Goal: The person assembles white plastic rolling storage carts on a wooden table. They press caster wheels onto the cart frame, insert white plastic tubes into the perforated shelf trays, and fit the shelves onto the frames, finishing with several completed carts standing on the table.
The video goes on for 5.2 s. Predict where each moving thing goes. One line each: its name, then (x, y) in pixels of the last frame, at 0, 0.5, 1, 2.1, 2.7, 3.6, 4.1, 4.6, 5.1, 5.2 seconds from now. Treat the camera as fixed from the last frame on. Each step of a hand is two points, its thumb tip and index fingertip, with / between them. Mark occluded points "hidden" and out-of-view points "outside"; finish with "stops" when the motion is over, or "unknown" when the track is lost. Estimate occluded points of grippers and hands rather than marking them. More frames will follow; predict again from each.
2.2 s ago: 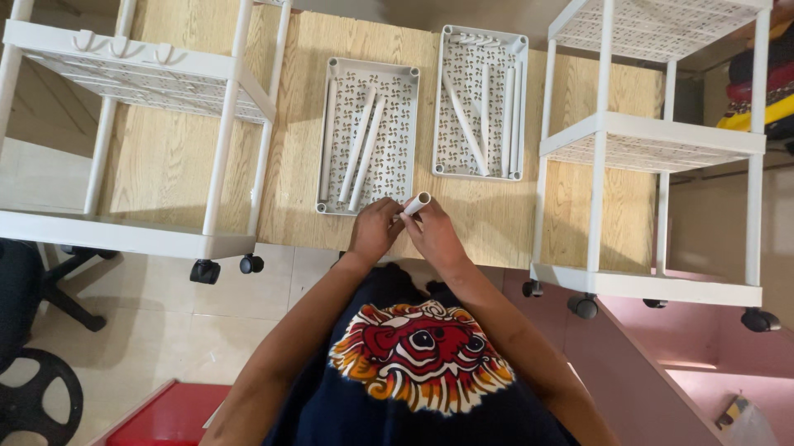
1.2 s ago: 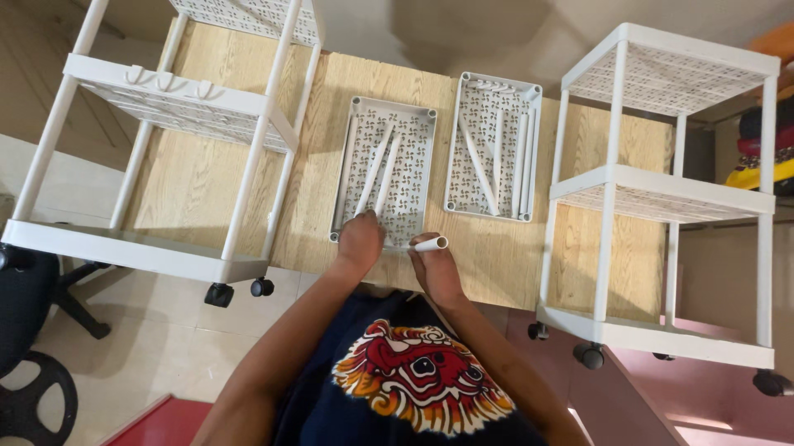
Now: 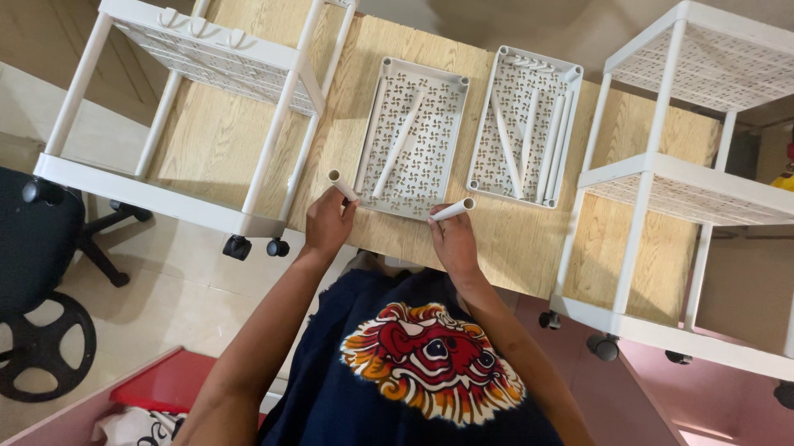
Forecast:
white plastic tube: (399, 144) (399, 144) (409, 113) (501, 23) (501, 24) (518, 24) (506, 25) stops
left hand: (356, 201)/(350, 197) (355, 204)/(350, 198) (398, 202)/(392, 187) (468, 97)/(471, 75) (466, 97)/(466, 90) (471, 104)/(465, 77) (471, 104)/(467, 83) (468, 105)/(461, 78) (406, 139)/(386, 106) (400, 147)/(383, 115)
right hand: (430, 220)/(434, 213) (430, 222)/(433, 212) (437, 163)/(436, 164) (477, 83)/(480, 70) (470, 88)/(477, 77) stops

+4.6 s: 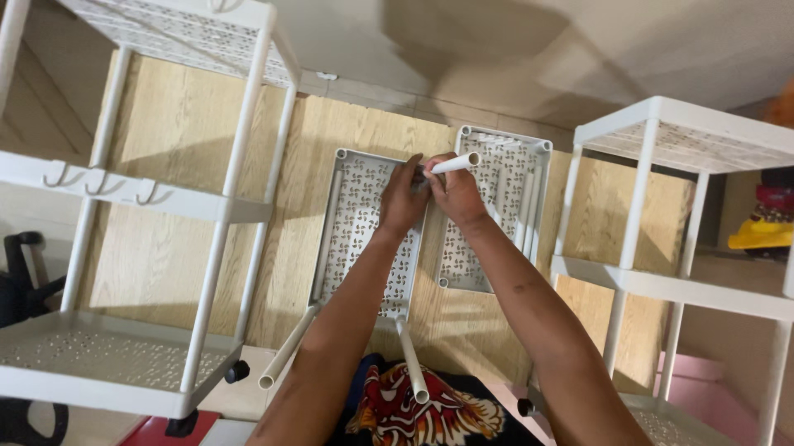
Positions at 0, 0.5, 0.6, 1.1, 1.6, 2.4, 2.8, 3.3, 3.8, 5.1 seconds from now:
white plastic tube: (452, 165) (450, 154) (449, 152) (447, 148) (446, 146) (446, 147) (446, 145) (450, 144) stops
white plastic tube: (328, 235) (328, 235) (328, 228) (315, 138) (303, 120) (329, 132) (333, 128) stops
left hand: (427, 184)/(418, 156) (363, 224)/(337, 192) (358, 232)/(335, 200) (322, 139)/(305, 122) (314, 123)/(302, 109) (342, 137)/(333, 130) (360, 168)/(310, 148) (187, 339)/(209, 336) (370, 141)/(349, 129) (357, 123)/(348, 148)
right hand: (427, 173)/(431, 165) (424, 169)/(430, 161) (424, 169)/(430, 160) (422, 166)/(425, 160) (422, 166)/(424, 161) (423, 169)/(424, 162) (424, 167)/(426, 159) (423, 164)/(425, 155) (413, 143)/(432, 156) (421, 146)/(433, 166)

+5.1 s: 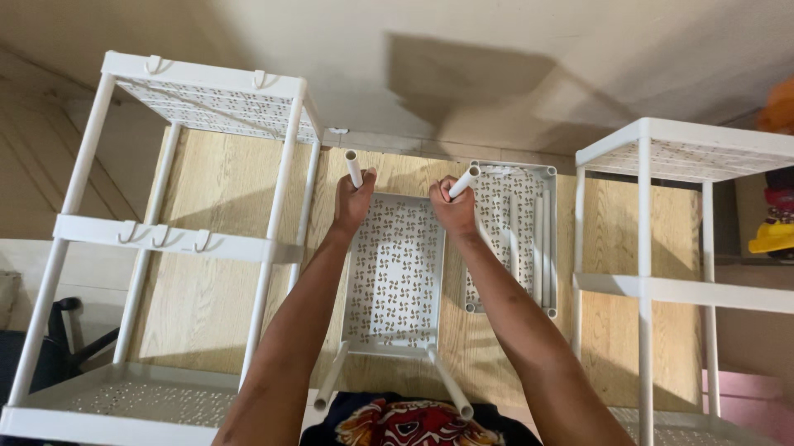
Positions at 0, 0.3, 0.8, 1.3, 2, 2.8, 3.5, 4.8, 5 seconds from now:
white perforated shelf tray: (511, 239) (511, 239) (511, 239) (511, 239) (511, 239) (509, 248) (499, 270) (505, 278) (505, 278)
white plastic tube: (486, 242) (490, 248) (495, 258) (507, 266) (597, 322) (581, 349) (558, 343) (564, 330) (564, 330)
white plastic tube: (515, 244) (515, 244) (515, 244) (515, 244) (515, 244) (515, 244) (515, 244) (526, 276) (536, 278)
left hand: (373, 170)/(367, 192) (365, 214)/(347, 189) (324, 326)/(324, 303) (325, 388)/(327, 370) (461, 427)/(461, 420) (499, 325)/(499, 315) (512, 330)/(489, 319) (530, 310)/(511, 308) (545, 311)/(528, 314)
right hand: (433, 184)/(446, 201) (454, 221)/(468, 191) (497, 291)/(499, 280) (512, 290)/(512, 283) (560, 344)/(539, 344) (558, 385)/(563, 365) (542, 382)/(546, 365) (547, 361)/(566, 341) (561, 358)/(570, 340)

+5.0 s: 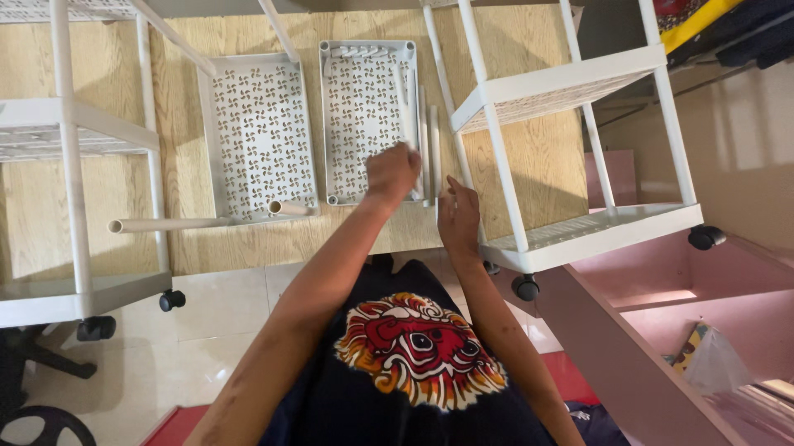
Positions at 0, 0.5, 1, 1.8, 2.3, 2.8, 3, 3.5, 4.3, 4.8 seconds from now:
white plastic tube: (406, 121) (444, 159) stops
white plastic tube: (414, 126) (413, 126) (433, 139) (442, 133) stops
small white plastic hook: hidden hidden hidden hidden hidden (353, 85) (439, 80) (548, 60) (509, 77) (512, 78)
left hand: (418, 151)/(407, 161) (417, 148)/(401, 151) (438, 168)/(430, 173) (363, 91)/(332, 56) (360, 102)/(333, 70) (356, 84)/(353, 80) (431, 83)/(419, 93) (534, 50)/(523, 67) (451, 94)/(442, 78) (342, 57)/(322, 32)
right hand: (441, 193)/(447, 175) (442, 201)/(450, 184) (446, 198)/(449, 183) (391, 172)/(388, 151) (504, 221)/(512, 206) (471, 212)/(481, 206) (472, 219)/(484, 218) (546, 55)/(539, 41) (507, 70)/(496, 66) (517, 59)/(505, 54)

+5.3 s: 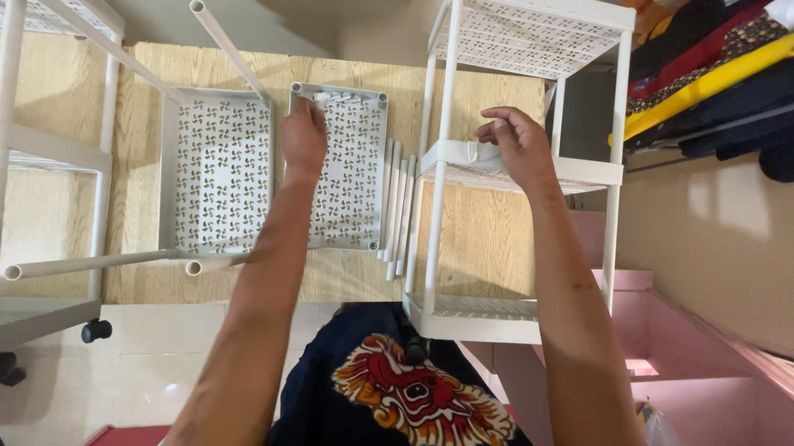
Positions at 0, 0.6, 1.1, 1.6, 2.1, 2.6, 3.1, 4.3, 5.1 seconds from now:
small white plastic hook: (309, 104) (500, 127) (544, 154) (544, 160) (540, 166) stops
small white plastic hook: hidden hidden hidden hidden hidden hidden (313, 100) (605, 162) (595, 182)
left hand: (318, 107)/(315, 107) (490, 123)/(495, 109) (500, 151)/(495, 151) (498, 151)/(492, 149) (498, 152)/(487, 152) (394, 103)/(392, 98) (325, 107)/(307, 88) (563, 196)/(573, 168) (560, 195)/(568, 170)
right hand: (496, 120)/(483, 116) (505, 116)/(497, 107) (534, 145)/(534, 138) (535, 151)/(535, 145) (533, 158)/(533, 155) (553, 141)/(541, 145) (555, 142)/(546, 147) (594, 158)/(595, 146) (579, 182)/(583, 167)

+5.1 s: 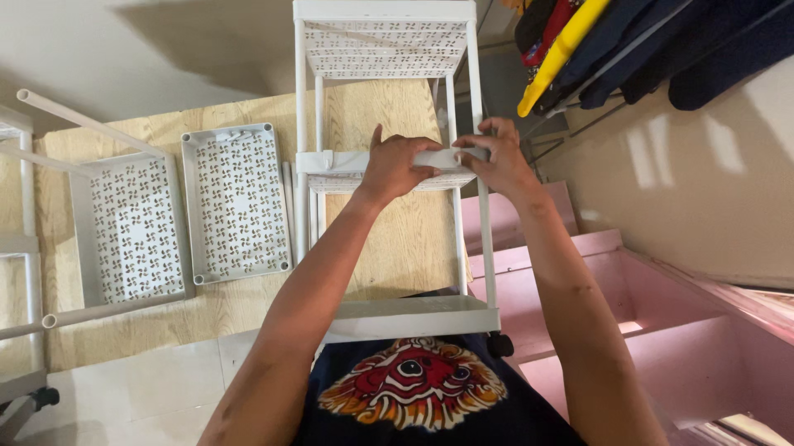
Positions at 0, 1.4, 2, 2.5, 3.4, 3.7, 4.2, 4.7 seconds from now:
small white plastic hook: hidden (213, 135) (218, 133) (273, 10) (300, 23) (312, 15) stops
small white plastic hook: hidden hidden hidden hidden hidden hidden (238, 132) (215, 81)
left hand: (439, 176)/(439, 151) (230, 123)/(223, 127) (234, 128)/(225, 126) (285, 20)/outside (307, 32)/(311, 16) (252, 12)/(251, 0) (252, 130)/(239, 137) (226, 83)/(207, 75)
right hand: (458, 159)/(457, 144) (475, 145)/(487, 119) (473, 144)/(483, 118) (470, 147)/(480, 120) (471, 145)/(481, 123) (474, 148)/(484, 124) stops

